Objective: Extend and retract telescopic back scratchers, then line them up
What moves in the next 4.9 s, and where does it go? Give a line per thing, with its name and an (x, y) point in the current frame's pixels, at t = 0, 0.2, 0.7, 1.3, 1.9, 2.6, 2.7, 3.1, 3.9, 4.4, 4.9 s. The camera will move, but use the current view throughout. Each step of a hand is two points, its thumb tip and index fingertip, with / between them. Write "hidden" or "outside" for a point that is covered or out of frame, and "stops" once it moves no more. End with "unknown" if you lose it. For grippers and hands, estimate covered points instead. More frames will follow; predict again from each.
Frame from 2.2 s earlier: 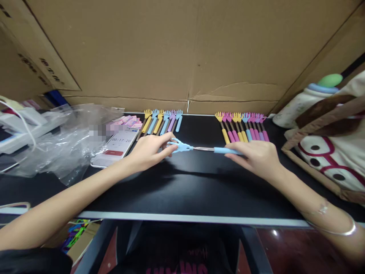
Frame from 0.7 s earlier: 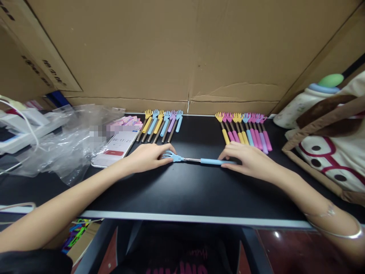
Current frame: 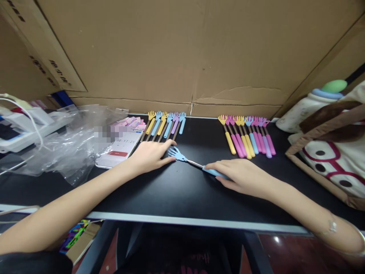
light blue back scratcher: (198, 165) (209, 158) (221, 145) (221, 138) (221, 134) stops
blue scratcher claw with metal rod: (179, 127) (179, 127) (179, 127) (179, 127) (179, 127) (179, 127) (179, 127) (179, 129) (182, 132) (188, 133) (201, 147)
light blue handle sleeve: (182, 127) (182, 127) (182, 127) (182, 127) (182, 127) (182, 127) (182, 127) (183, 128) (187, 129) (198, 129) (203, 154)
left hand: (176, 156)/(174, 145) (172, 151)/(172, 142) (172, 155)/(174, 149) (171, 157)/(175, 153) (170, 156)/(174, 153) (182, 124)/(181, 123) (183, 123)/(181, 123) (185, 124)/(183, 123) (186, 131)/(184, 125) (191, 129)/(192, 127) (196, 150)/(195, 148)
right hand: (219, 175)/(207, 169) (227, 168)/(216, 161) (223, 149)/(223, 144) (221, 139)/(217, 134) (222, 135)/(220, 131) (249, 119)/(249, 122) (251, 120)/(252, 122) (254, 117)/(253, 118) (252, 119)/(252, 121) (261, 113)/(255, 113) (261, 111)/(257, 109)

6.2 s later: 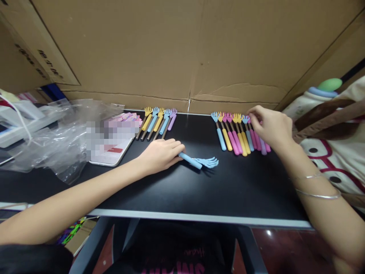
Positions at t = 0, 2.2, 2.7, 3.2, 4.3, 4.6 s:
blue scratcher claw with metal rod: (193, 161) (196, 161) (195, 161) (196, 161) (195, 163) (207, 154)
light blue handle sleeve: (190, 160) (193, 162) (192, 162) (194, 163) (197, 162) (189, 142)
left hand: (183, 157)/(180, 153) (185, 160)/(184, 157) (185, 159)/(184, 157) (186, 160)/(185, 157) (189, 159)/(188, 155) (181, 145)/(179, 145)

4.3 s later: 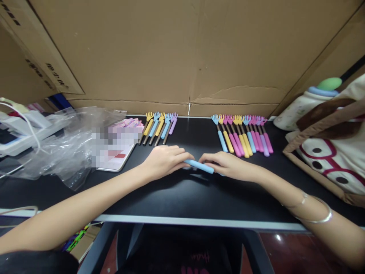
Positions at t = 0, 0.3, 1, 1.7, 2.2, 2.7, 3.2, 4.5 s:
blue scratcher claw with metal rod: (197, 167) (209, 157) (209, 161) (218, 145) (217, 148) (217, 151) (220, 150) (210, 110)
light blue handle sleeve: (199, 165) (190, 146) (186, 140) (177, 139) (177, 141) (176, 146) (173, 149) (186, 168)
left hand: (190, 163)/(189, 158) (182, 149)/(181, 149) (180, 146)/(179, 147) (172, 144)/(173, 142) (171, 145)/(174, 141) (173, 148)/(174, 145) (186, 151)/(187, 153) (209, 146)/(208, 153)
right hand: (204, 165)/(201, 169) (215, 157)/(214, 161) (210, 165)/(210, 164) (216, 148)/(217, 154) (215, 151)/(215, 156) (214, 154)/(216, 157) (209, 152)/(204, 145) (202, 125)/(199, 133)

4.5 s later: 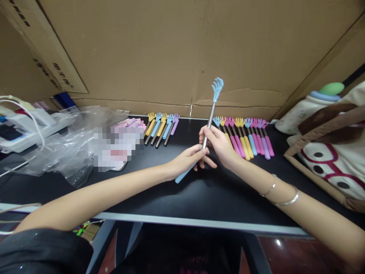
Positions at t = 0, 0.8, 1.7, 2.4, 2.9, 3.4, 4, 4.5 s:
blue scratcher claw with metal rod: (212, 113) (219, 108) (163, 124) (169, 135) (168, 141) (167, 142) (169, 150) (170, 151)
light blue handle sleeve: (186, 169) (194, 170) (207, 149) (211, 147) (213, 150) stops
left hand: (211, 148)/(209, 155) (210, 147)/(210, 153) (201, 143)/(201, 148) (186, 142)/(192, 142) (180, 145)/(181, 142) (177, 145)/(179, 141) (180, 151)/(187, 148) (182, 153)/(190, 147)
right hand: (203, 127)/(201, 135) (204, 125)/(202, 134) (197, 147)/(187, 136) (202, 146)/(194, 137) (200, 149)/(199, 146) (202, 148)/(205, 145) (204, 150)/(205, 148) (203, 150)/(205, 149)

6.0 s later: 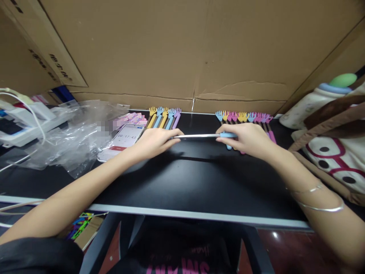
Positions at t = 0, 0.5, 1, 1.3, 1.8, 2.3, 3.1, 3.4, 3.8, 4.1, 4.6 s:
blue scratcher claw with metal rod: (180, 137) (176, 133) (176, 139) (176, 141) (174, 139) (173, 133) (174, 141) (175, 145) (176, 141) stops
light blue handle sleeve: (233, 135) (228, 142) (228, 141) (228, 141) (228, 139) (225, 140) (225, 145) (225, 145) (225, 143) (225, 143) (223, 145)
left hand: (180, 140)/(181, 138) (174, 134)/(167, 133) (173, 140)/(167, 144) (173, 142)/(167, 148) (173, 141)/(167, 147) (171, 135)/(165, 135) (174, 144)/(166, 146) (175, 147)/(169, 155) (176, 143)/(169, 146) (177, 139)/(167, 139) (177, 142)/(167, 142)
right hand: (217, 139)/(218, 137) (215, 141)/(219, 142) (214, 142)/(219, 141) (214, 143)/(217, 141) (218, 141)/(219, 139) (222, 141)/(223, 144) (219, 145)/(223, 151) (218, 147)/(221, 147) (218, 145)/(222, 143) (217, 144)/(220, 143) (215, 146)/(219, 147)

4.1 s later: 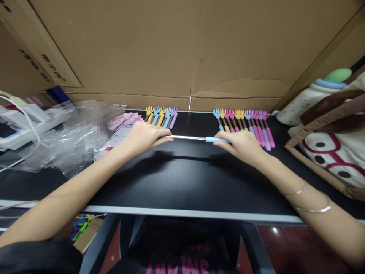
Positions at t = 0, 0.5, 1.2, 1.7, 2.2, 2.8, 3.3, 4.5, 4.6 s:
blue scratcher claw with metal rod: (173, 136) (173, 139) (174, 138) (174, 146) (174, 147) (175, 147) (175, 140) (177, 147) (176, 149)
light blue handle sleeve: (221, 141) (220, 143) (219, 143) (217, 148) (216, 149) (216, 147) (215, 146) (216, 149) (215, 151)
left hand: (173, 138)/(164, 138) (174, 141)/(164, 141) (175, 139)/(168, 140) (177, 146)/(169, 145) (175, 149)/(165, 148) (177, 149)/(167, 149) (178, 142)/(175, 140) (179, 149)/(173, 150) (179, 150)/(174, 154)
right hand: (214, 142)/(217, 141) (212, 144)/(216, 145) (211, 145)/(217, 143) (209, 148)/(215, 149) (207, 151)/(215, 149) (208, 149)/(215, 147) (206, 147)/(209, 145) (207, 149)/(215, 152) (206, 150)/(214, 152)

